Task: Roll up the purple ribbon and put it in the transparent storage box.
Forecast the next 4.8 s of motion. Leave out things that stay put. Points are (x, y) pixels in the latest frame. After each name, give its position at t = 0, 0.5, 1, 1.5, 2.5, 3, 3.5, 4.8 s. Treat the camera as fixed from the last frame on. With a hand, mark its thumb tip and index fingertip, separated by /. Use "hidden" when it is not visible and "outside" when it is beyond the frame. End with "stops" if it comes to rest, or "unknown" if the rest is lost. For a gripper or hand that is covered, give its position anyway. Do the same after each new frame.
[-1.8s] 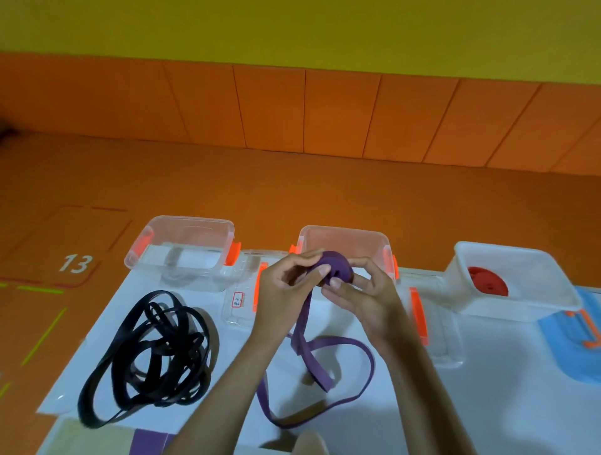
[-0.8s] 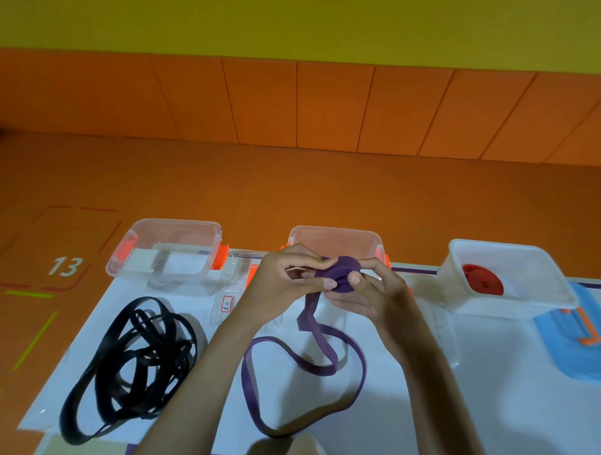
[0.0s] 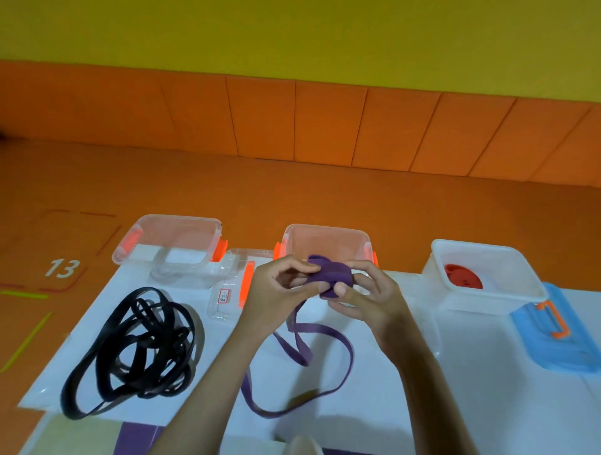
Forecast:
purple ribbon: (332, 279) (349, 356) (357, 377) (341, 276) (336, 259) (334, 282) (325, 319) (337, 297)
left hand: (325, 286)/(319, 271) (338, 357)/(332, 340) (337, 375)/(344, 354) (328, 274)/(337, 255) (326, 262)/(322, 254) (318, 282)/(314, 275) (307, 320)/(302, 307) (323, 301)/(327, 279)
right hand: (335, 280)/(340, 263) (364, 358)/(363, 342) (374, 382)/(371, 356) (349, 275)/(346, 266) (344, 252)/(344, 250) (351, 280)/(342, 276) (347, 316)/(333, 305) (341, 300)/(348, 289)

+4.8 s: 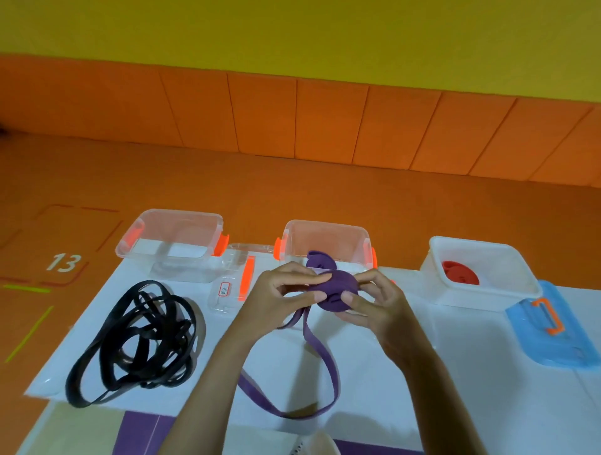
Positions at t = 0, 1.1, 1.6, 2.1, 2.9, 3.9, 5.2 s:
purple ribbon: (336, 290) (335, 244) (347, 249) (347, 261) (349, 280) (345, 244) (340, 238)
left hand: (322, 294)/(326, 272) (328, 243)/(326, 217) (335, 249)/(342, 228) (335, 259)/(341, 240) (332, 277)/(337, 249) (331, 240)/(335, 225) (329, 236)/(329, 212)
right hand: (340, 293)/(346, 282) (340, 253)/(341, 248) (348, 253)/(348, 249) (352, 268)/(354, 254) (354, 292)/(357, 276) (350, 245)/(351, 240) (350, 249)/(352, 237)

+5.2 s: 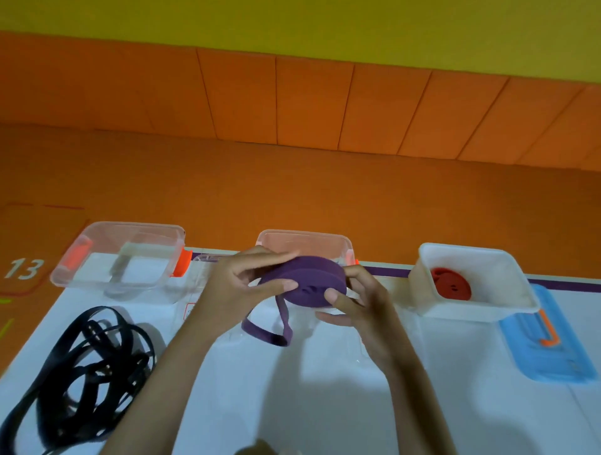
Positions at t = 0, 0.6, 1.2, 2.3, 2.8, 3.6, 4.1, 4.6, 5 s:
purple ribbon: (310, 281) (292, 320) (295, 313) (288, 291) (295, 285) (293, 348) outside outside outside
left hand: (295, 282)/(295, 248) (273, 315)/(269, 288) (278, 303)/(270, 280) (275, 287)/(274, 270) (285, 279)/(280, 261) (272, 337)/(269, 318) outside outside outside
right hand: (323, 291)/(327, 275) (308, 331)/(314, 312) (305, 320)/(309, 299) (294, 306)/(300, 275) (298, 303)/(307, 274) (313, 342)/(322, 321) outside/(288, 449) outside outside

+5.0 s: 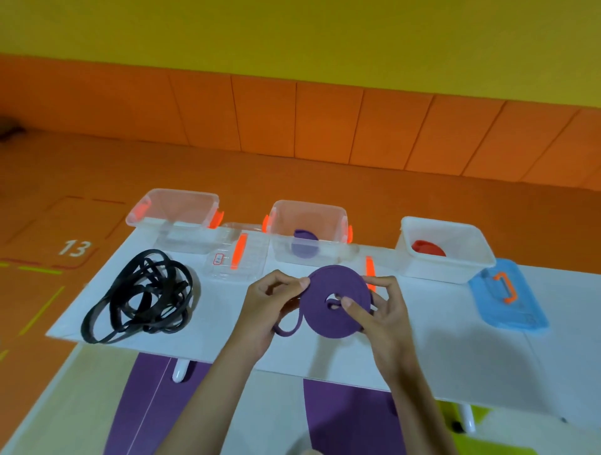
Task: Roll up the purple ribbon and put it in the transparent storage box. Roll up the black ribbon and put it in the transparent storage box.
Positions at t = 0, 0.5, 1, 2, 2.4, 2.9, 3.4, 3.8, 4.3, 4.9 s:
purple ribbon: (334, 301) (375, 291) (329, 273) (308, 222) (307, 236) stops
left hand: (307, 283)/(302, 289) (343, 284)/(344, 274) (305, 259)/(289, 260) (300, 214)/(296, 214) (300, 225)/(297, 226) (301, 225)/(296, 228) (296, 222)/(296, 218) (268, 254)/(270, 253) (184, 292)/(186, 294) (102, 285)/(109, 284)
right hand: (338, 300)/(361, 279) (390, 276)/(408, 276) (339, 267)/(351, 249) (317, 228)/(316, 224) (314, 244)/(320, 244) (311, 250)/(318, 248) (317, 228)/(319, 226) (307, 251)/(307, 248) (223, 277)/(225, 279) (143, 315)/(146, 303)

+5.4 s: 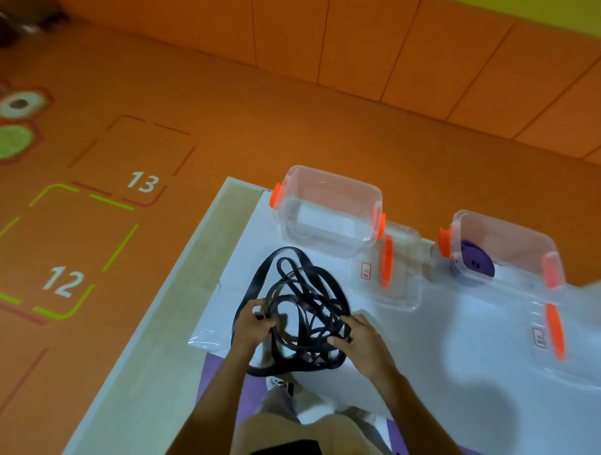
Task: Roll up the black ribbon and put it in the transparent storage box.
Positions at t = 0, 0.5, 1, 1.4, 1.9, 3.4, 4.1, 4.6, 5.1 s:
black ribbon: (299, 311) (301, 312) (314, 294) (326, 282) (340, 280) (333, 235) (342, 212) (337, 222) (332, 222)
left hand: (272, 323)/(270, 310) (280, 281)/(276, 268) (309, 255)/(303, 232) (285, 275)/(309, 260) (320, 270)/(323, 246) (335, 238)/(334, 225) (329, 214)/(330, 199) (336, 219)/(337, 203) (322, 223)/(318, 215)
right hand: (328, 337)/(339, 315) (317, 326)/(320, 310) (312, 270)/(319, 241) (356, 234)/(364, 227) (372, 230)/(385, 206) (344, 225)/(332, 220) (346, 215)/(346, 209) (340, 222)/(346, 211) (336, 232)/(336, 214)

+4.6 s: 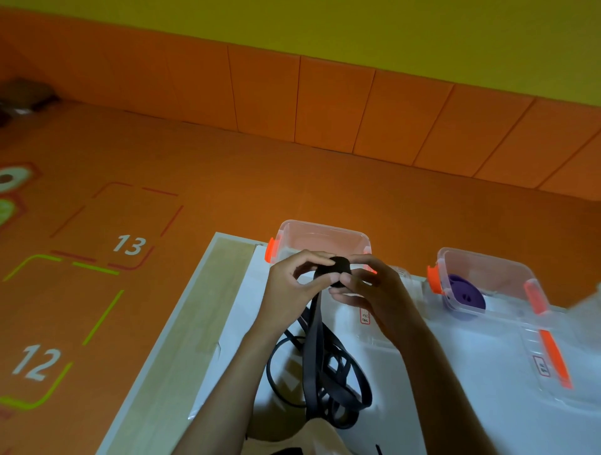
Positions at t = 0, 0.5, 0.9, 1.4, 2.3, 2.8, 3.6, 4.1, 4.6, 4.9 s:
black ribbon: (335, 272) (331, 274) (335, 267) (345, 275) (338, 265) (342, 262) (343, 265) (339, 271) (333, 274) (344, 280)
left hand: (337, 271)/(335, 256) (325, 277)/(320, 270) (324, 271)/(323, 251) (337, 285)/(331, 280) (331, 268)/(328, 244) (327, 266)/(333, 242) (338, 265)/(337, 245) (329, 274)/(326, 253) (319, 278)/(314, 259) (328, 280)/(333, 260)
right hand: (341, 274)/(344, 262) (338, 283)/(336, 266) (342, 276)/(335, 263) (351, 282)/(349, 259) (346, 277)/(343, 259) (348, 271)/(348, 254) (341, 283)/(344, 251) (341, 276)/(346, 267) (343, 287)/(342, 266) (353, 281)/(355, 269)

